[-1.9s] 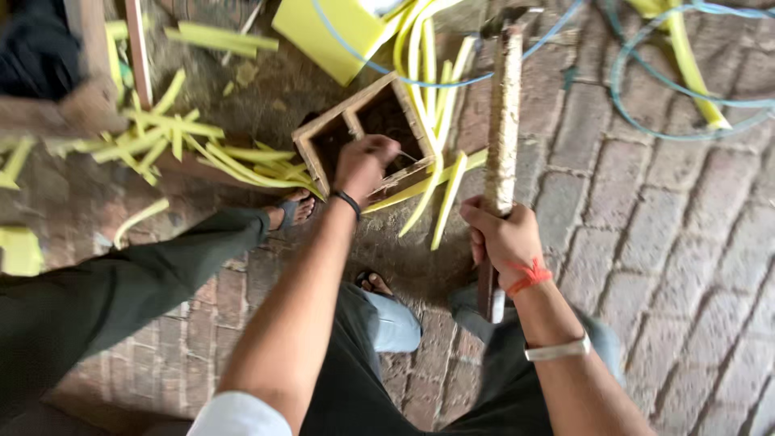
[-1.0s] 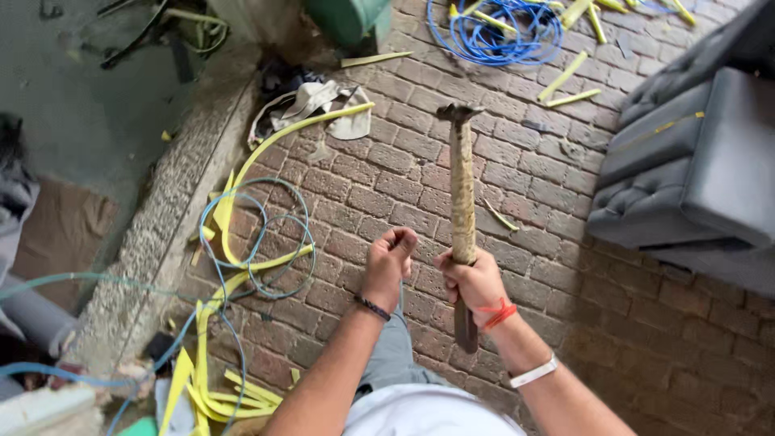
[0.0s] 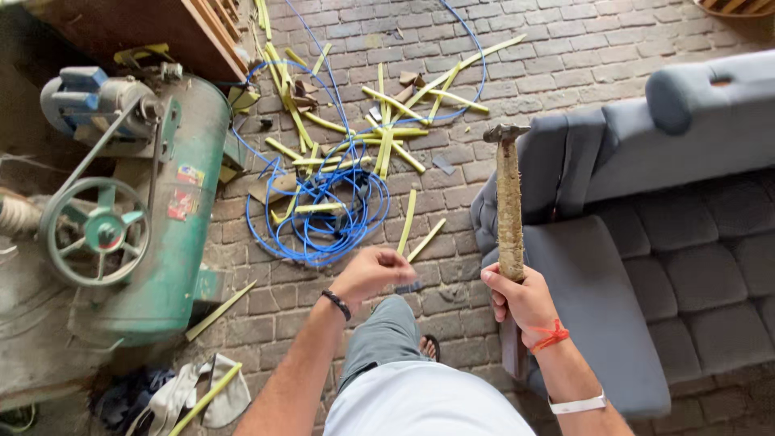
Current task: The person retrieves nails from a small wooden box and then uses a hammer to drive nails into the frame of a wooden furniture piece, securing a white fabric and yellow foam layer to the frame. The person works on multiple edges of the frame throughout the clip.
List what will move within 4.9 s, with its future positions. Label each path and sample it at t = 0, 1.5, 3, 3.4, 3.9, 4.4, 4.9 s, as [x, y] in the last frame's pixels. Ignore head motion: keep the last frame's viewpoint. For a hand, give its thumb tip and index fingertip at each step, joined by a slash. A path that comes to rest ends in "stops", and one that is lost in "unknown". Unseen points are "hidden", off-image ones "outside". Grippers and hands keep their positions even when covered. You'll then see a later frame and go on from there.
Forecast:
hammer with wrapped handle: [510, 236] outside outside outside outside outside outside
handful of nails: [396, 269] outside outside outside outside hidden hidden
left hand: [410, 270]/[409, 271] outside outside outside outside outside outside
right hand: [486, 274]/[487, 279] outside outside outside outside outside outside

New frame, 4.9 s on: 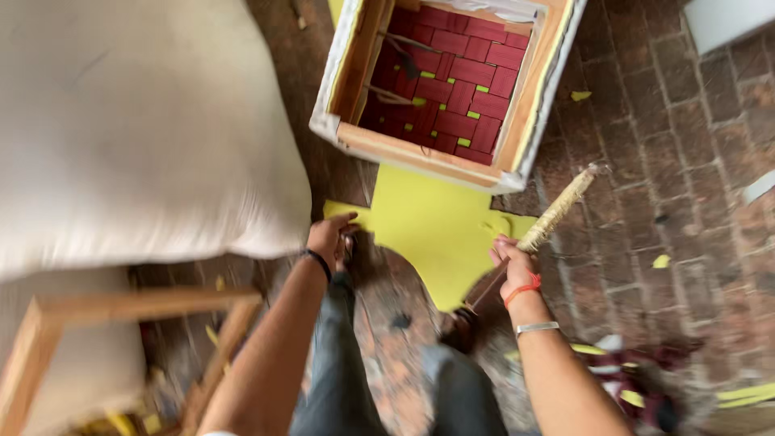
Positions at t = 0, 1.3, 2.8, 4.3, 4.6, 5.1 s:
hammer with wrapped handle: [539, 233] [507, 225] [502, 223] [678, 174] [715, 84] outside
handful of nails: hidden hidden hidden [571, 116] [563, 90] hidden
left hand: [344, 222]/[354, 217] [352, 161]/[355, 153] [333, 152]/[334, 148] [577, 101]/[580, 112] [563, 73]/[566, 83] outside/[564, 8]
right hand: [504, 245]/[507, 243] [500, 218]/[503, 216] [519, 206]/[516, 202] [648, 209]/[655, 204] [687, 120]/[690, 119] outside

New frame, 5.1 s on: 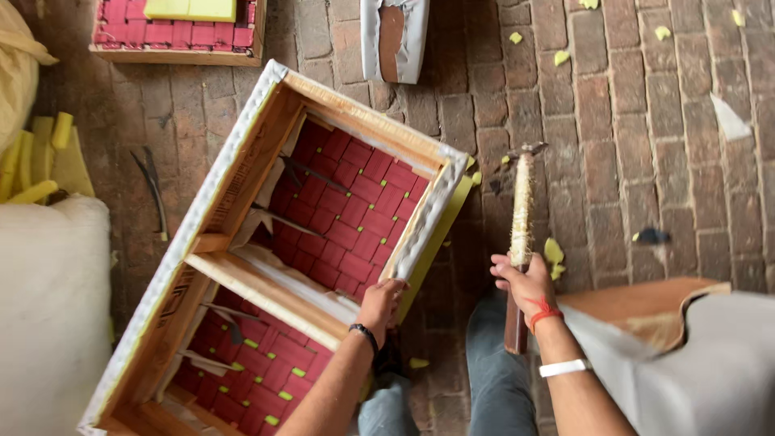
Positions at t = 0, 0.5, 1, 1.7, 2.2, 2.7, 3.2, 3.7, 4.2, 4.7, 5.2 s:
hammer with wrapped handle: [519, 242] [461, 190] [463, 191] [447, 150] [446, 167] [397, 164] [377, 135] [382, 140] [369, 128] [406, 159] [394, 160]
handful of nails: hidden hidden hidden hidden hidden [408, 203] [393, 187] [389, 174] [381, 179] hidden hidden
left hand: [399, 283]/[405, 288] [440, 243]/[422, 248] [462, 245]/[447, 249] [493, 276]/[473, 276] [496, 276]/[477, 276] [390, 206]/[407, 194] [385, 179]/[399, 180] [376, 172]/[394, 171] [376, 177]/[379, 182] [333, 146]/[330, 136] [323, 132]/[322, 131]
right hand: [501, 264]/[509, 256] [450, 196]/[455, 195] [457, 205]/[457, 204] [449, 146]/[448, 162] [441, 170]/[449, 182] [410, 199]/[408, 186] [392, 180]/[389, 159] [395, 181]/[391, 163] [384, 165]/[379, 148] [408, 187]/[415, 168] [405, 167]/[413, 185]

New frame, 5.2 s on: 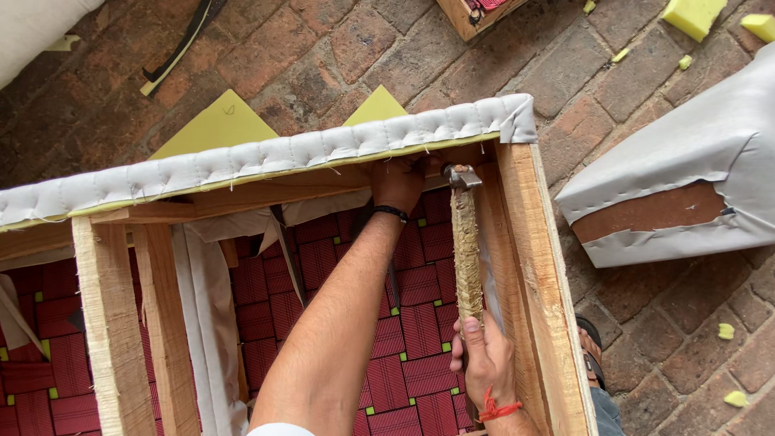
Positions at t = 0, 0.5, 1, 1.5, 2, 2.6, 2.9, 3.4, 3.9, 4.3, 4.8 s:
hammer with wrapped handle: [469, 285] [467, 272] [476, 278] [479, 290] [453, 266] [568, 392] [506, 300] [522, 384] [444, 269] [435, 266] [449, 264]
handful of nails: hidden hidden hidden [365, 119] [369, 119] [365, 121] [368, 121] [374, 122] [376, 129] [379, 130] [378, 121]
left hand: [433, 158]/[432, 154] [435, 163]/[437, 157] [435, 166]/[443, 155] [366, 107]/[362, 122] [371, 116]/[366, 128] [370, 115]/[366, 123] [371, 116]/[366, 125] [371, 115]/[368, 125] [376, 122]/[369, 132] stops
right hand: [473, 314]/[456, 328] [467, 300]/[451, 314] [474, 310]/[454, 322] [463, 325]/[447, 329] [444, 302]/[429, 322] [496, 370]/[456, 341] [490, 324]/[460, 319] [462, 313]/[440, 320] [445, 281]/[432, 315] [445, 274]/[428, 309] [455, 276]/[434, 308]

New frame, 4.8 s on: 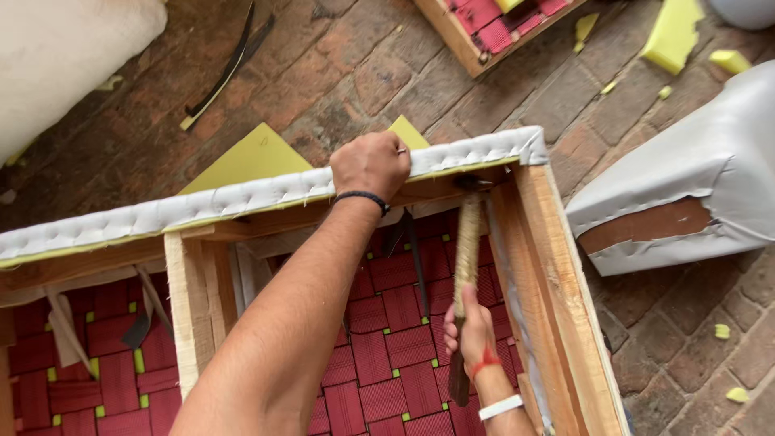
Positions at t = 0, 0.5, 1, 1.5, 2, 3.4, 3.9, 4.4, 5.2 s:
hammer with wrapped handle: [466, 279] [481, 287] [568, 324] [428, 282] [429, 307] [475, 299] [504, 363] [515, 369] [507, 374]
handful of nails: [401, 149] [404, 150] [405, 152] [397, 160] [392, 182] hidden hidden hidden hidden
left hand: [400, 147]/[394, 153] [402, 146]/[399, 154] [404, 147]/[400, 152] [395, 153]/[391, 160] [391, 171]/[388, 182] outside outside/[527, 428] [528, 401]/[535, 380] [519, 403]/[503, 390]
right hand: [472, 291]/[453, 322] [498, 316]/[456, 333] [501, 352]/[456, 340] [425, 319]/[455, 303] [434, 175]/[447, 196] [474, 344]/[480, 334] [545, 405]/[526, 381] [555, 409]/[546, 377] [550, 403]/[531, 375]

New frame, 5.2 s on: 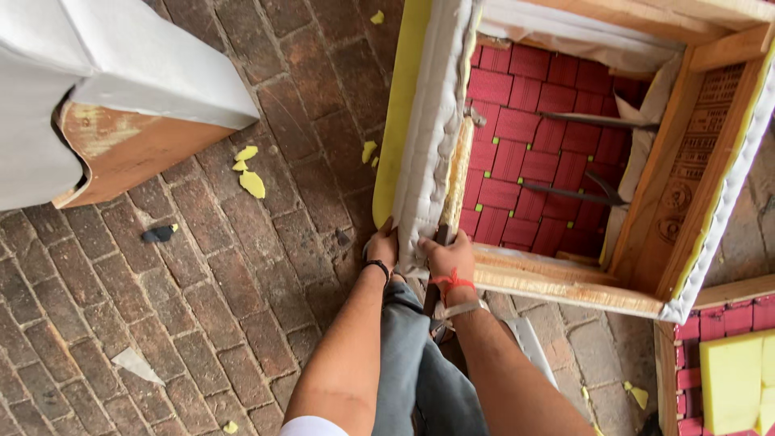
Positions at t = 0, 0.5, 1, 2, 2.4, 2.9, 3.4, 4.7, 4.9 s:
hammer with wrapped handle: [451, 212] [450, 222] [565, 202] [591, 149] [534, 126] [465, 118] [468, 130] [465, 135] [456, 140]
handful of nails: hidden hidden hidden [496, 235] [487, 229] [411, 210] [379, 206] [418, 197] hidden
left hand: [401, 213]/[400, 207] [385, 224]/[388, 227] [439, 207]/[446, 211] [500, 238]/[493, 234] [489, 236]/[483, 229] [398, 201]/[396, 199] [368, 204]/[366, 204] [406, 197]/[401, 193] [382, 243]/[386, 249]
right hand: [417, 235]/[433, 230] [421, 250]/[432, 245] [558, 256]/[558, 231] [624, 176]/[630, 171] [569, 142]/[573, 135] [489, 138]/[494, 128] [491, 129]/[496, 134] [487, 136]/[505, 137] [477, 139]/[497, 137]

